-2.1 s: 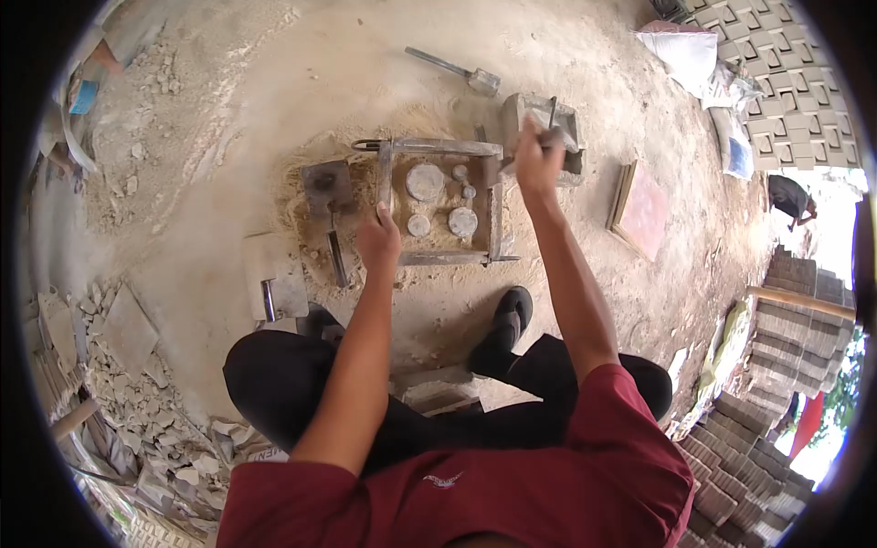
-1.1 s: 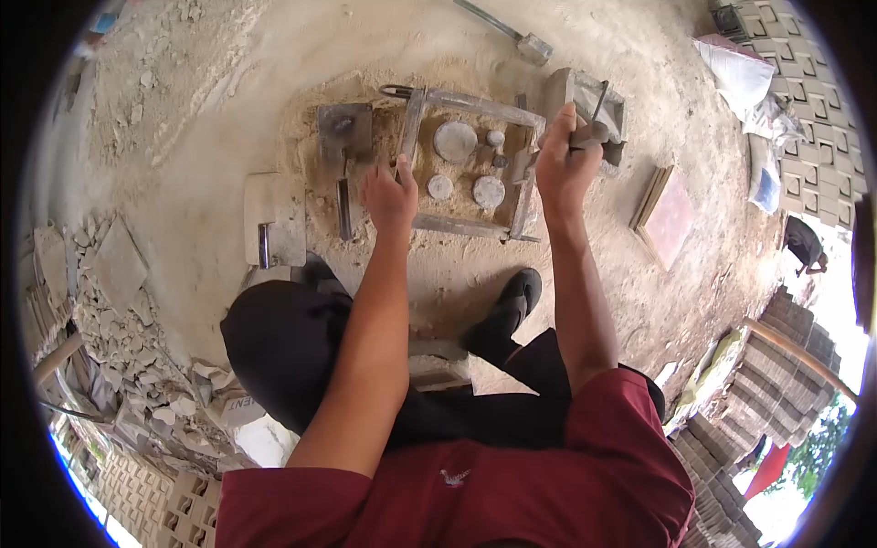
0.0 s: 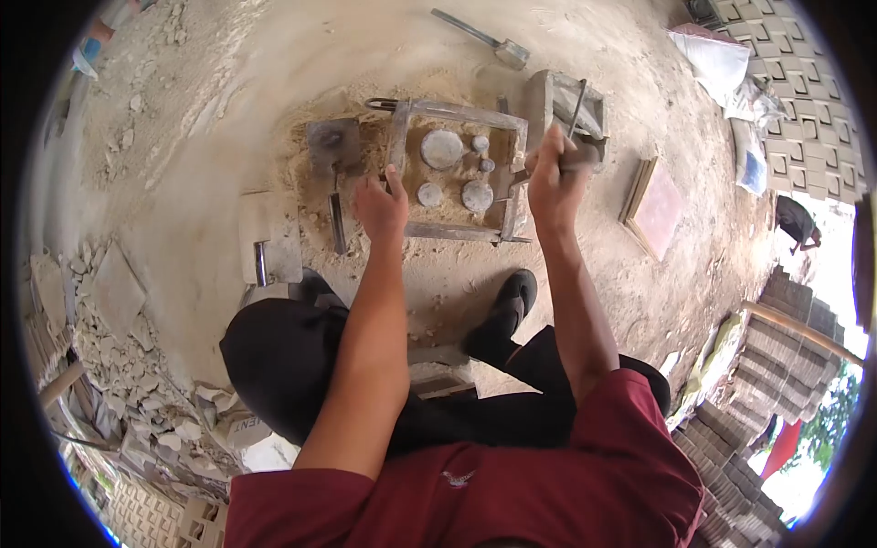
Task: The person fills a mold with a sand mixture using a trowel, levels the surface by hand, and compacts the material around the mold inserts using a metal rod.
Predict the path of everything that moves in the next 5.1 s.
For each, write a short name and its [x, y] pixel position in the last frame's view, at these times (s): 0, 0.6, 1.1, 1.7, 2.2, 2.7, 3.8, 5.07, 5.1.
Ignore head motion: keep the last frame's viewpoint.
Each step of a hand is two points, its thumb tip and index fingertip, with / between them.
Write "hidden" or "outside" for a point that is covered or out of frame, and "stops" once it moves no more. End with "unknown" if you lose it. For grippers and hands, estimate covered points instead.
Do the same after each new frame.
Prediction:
T-headed metal tamping rod: [540, 170] [554, 162] [533, 127] [486, 101] [437, 94] [474, 117] [537, 120] [425, 90] [426, 92]
right hand: [555, 128]/[539, 163] [591, 126]/[565, 157] [532, 94]/[530, 127] [462, 78]/[464, 103] [419, 67]/[428, 93] [472, 72]/[469, 104] [551, 85]/[539, 115] [402, 83]/[412, 93] [403, 87]/[411, 94]

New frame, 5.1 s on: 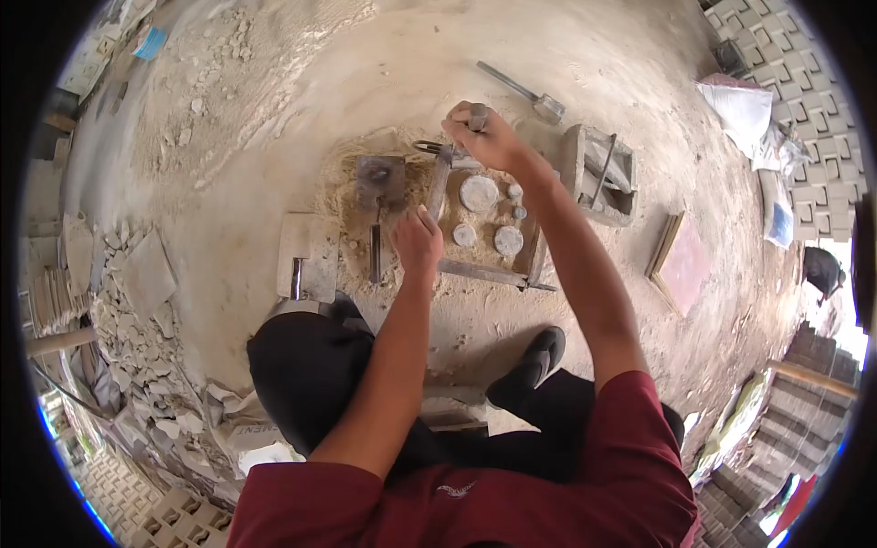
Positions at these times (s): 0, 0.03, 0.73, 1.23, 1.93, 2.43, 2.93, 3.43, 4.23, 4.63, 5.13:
T-headed metal tamping rod: [466, 134] [467, 136] [446, 150] [420, 187] [445, 224] [485, 258] [482, 245] [474, 241] [509, 254] [528, 269] [537, 268]
left hand: [424, 209]/[419, 213] [425, 209]/[418, 212] [464, 113]/[460, 146] [426, 158]/[418, 177] [488, 200]/[486, 179] [411, 227]/[418, 232] [424, 238]/[422, 241] [424, 230]/[418, 233] [423, 230]/[420, 231] stops
right hand: [447, 126]/[455, 137] [447, 130]/[453, 137] [600, 210]/[603, 174] [662, 250]/[655, 223] [427, 235]/[453, 204] [510, 200]/[490, 235] [526, 186]/[510, 223] [494, 152]/[502, 205] [549, 196]/[530, 229] [586, 210]/[547, 247] [587, 218]/[551, 239]

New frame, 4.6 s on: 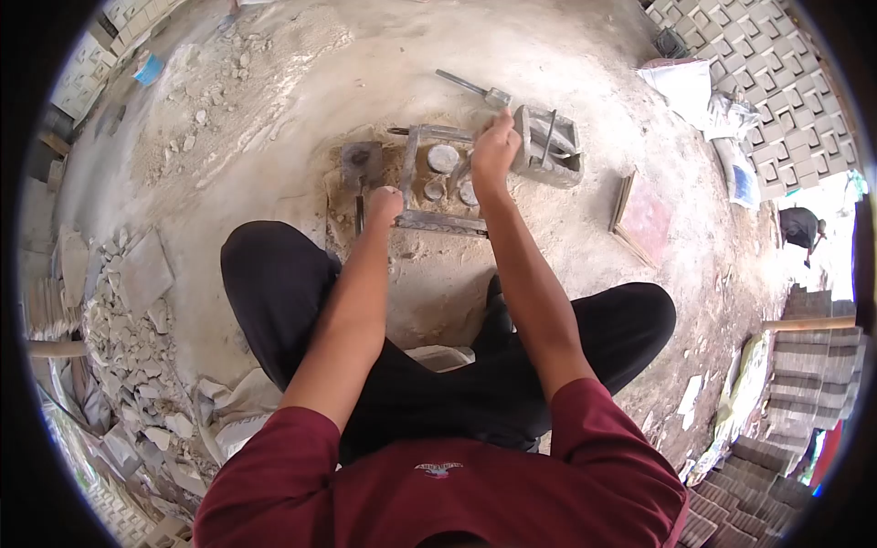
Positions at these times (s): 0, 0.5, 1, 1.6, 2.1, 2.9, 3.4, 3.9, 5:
T-headed metal tamping rod: [476, 160] [484, 164] [482, 156] [472, 133] [475, 139] [478, 162] [466, 167] [440, 150] [426, 143]
left hand: [399, 190]/[399, 195] [399, 188]/[397, 192] [398, 193]/[397, 198] [400, 190]/[397, 194] [401, 194]/[399, 200] [401, 194]/[399, 199] [400, 170]/[403, 165] [427, 165]/[422, 153] [442, 123]/[421, 124]
right hand: [507, 110]/[486, 140] [511, 118]/[489, 139] [512, 108]/[490, 126] [489, 83]/[480, 102] [493, 90]/[479, 110] [513, 106]/[492, 131] [509, 117]/[482, 134] [467, 101]/[444, 124] [547, 107]/[548, 105]

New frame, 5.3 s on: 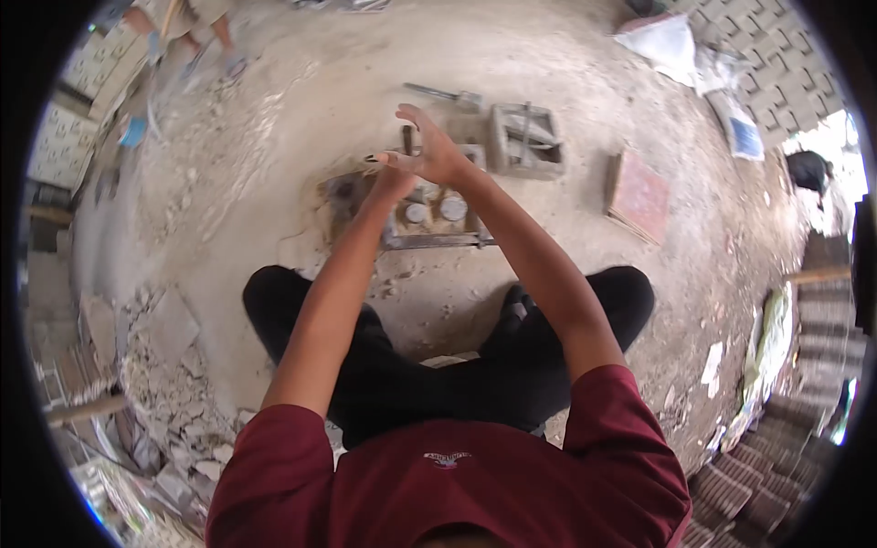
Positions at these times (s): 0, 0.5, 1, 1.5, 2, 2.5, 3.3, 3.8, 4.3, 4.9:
T-headed metal tamping rod: [408, 153] [415, 158] [428, 158] [450, 177] [441, 193] [453, 199] [434, 200] [416, 178] [385, 141] [393, 159]
left hand: [424, 165]/[416, 160] [380, 185]/[387, 205] [379, 191]/[384, 207] [377, 194]/[387, 213] [377, 190]/[386, 209] [377, 195]/[386, 213] [376, 193]/[384, 207] [379, 201]/[387, 217] stops
right hand: [385, 154]/[401, 111] [421, 119]/[425, 149] [434, 125]/[444, 156] [459, 154]/[455, 186] [450, 188]/[461, 205] [450, 201]/[468, 208] [431, 193]/[439, 205] [416, 153]/[423, 177] [379, 107]/[388, 133] [395, 122]/[401, 150]

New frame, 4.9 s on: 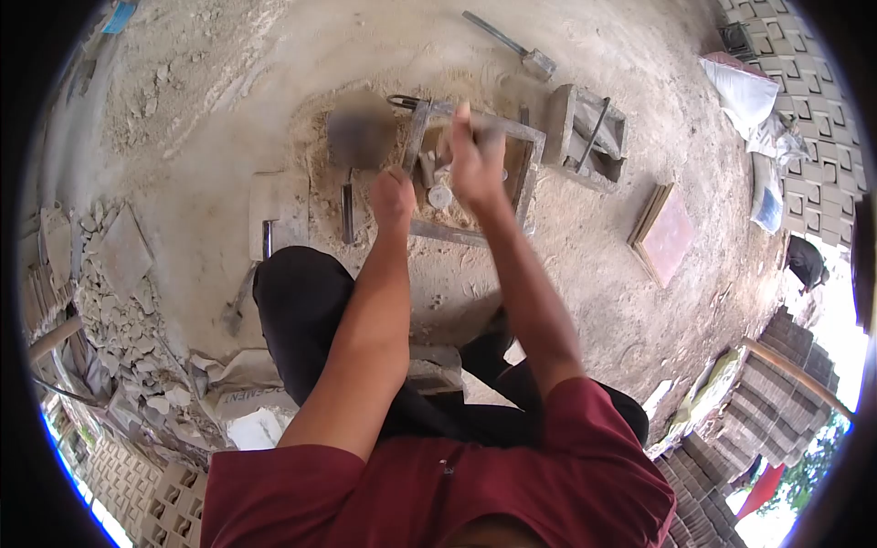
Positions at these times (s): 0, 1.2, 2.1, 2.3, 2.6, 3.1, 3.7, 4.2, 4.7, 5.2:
T-headed metal tamping rod: [454, 155] [530, 194] [553, 227] [553, 199] [551, 168] [541, 163] [518, 164] [511, 144] [535, 117] [549, 123]
right hand: [478, 98]/[468, 142] [538, 182]/[554, 206] [597, 211]/[569, 235] [585, 161]/[569, 190] [558, 131]/[557, 164] [578, 144]/[565, 178] [527, 143]/[534, 181] [517, 122]/[533, 149] [589, 64]/[583, 114] [581, 68]/[553, 109]

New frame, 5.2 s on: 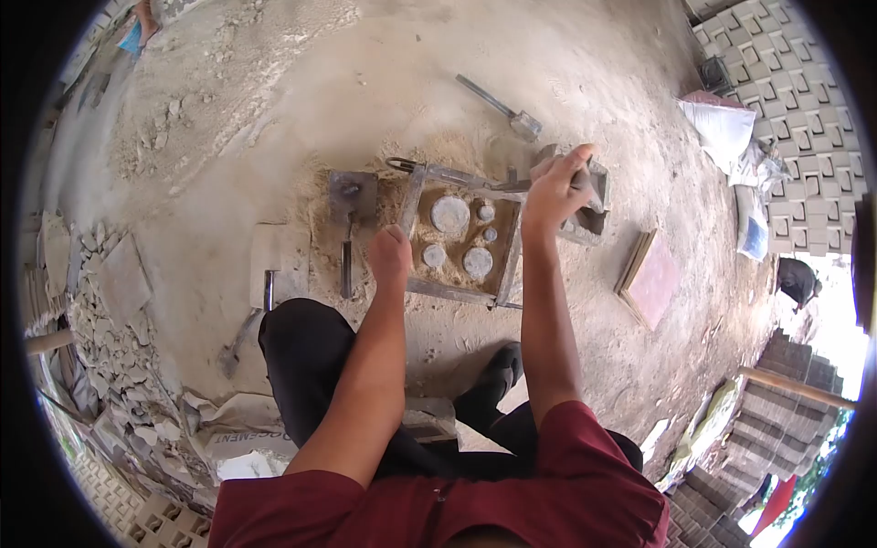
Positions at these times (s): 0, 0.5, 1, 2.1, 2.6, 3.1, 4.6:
T-headed metal tamping rod: [534, 184] [464, 165] [442, 182] [498, 262] [476, 261] [485, 270] [475, 228]
right hand: [562, 131]/[537, 170] [466, 109]/[470, 148] [435, 150]/[452, 178] [499, 258]/[522, 274] [465, 258]/[481, 269] [476, 273]/[497, 283] [473, 178]/[485, 219]

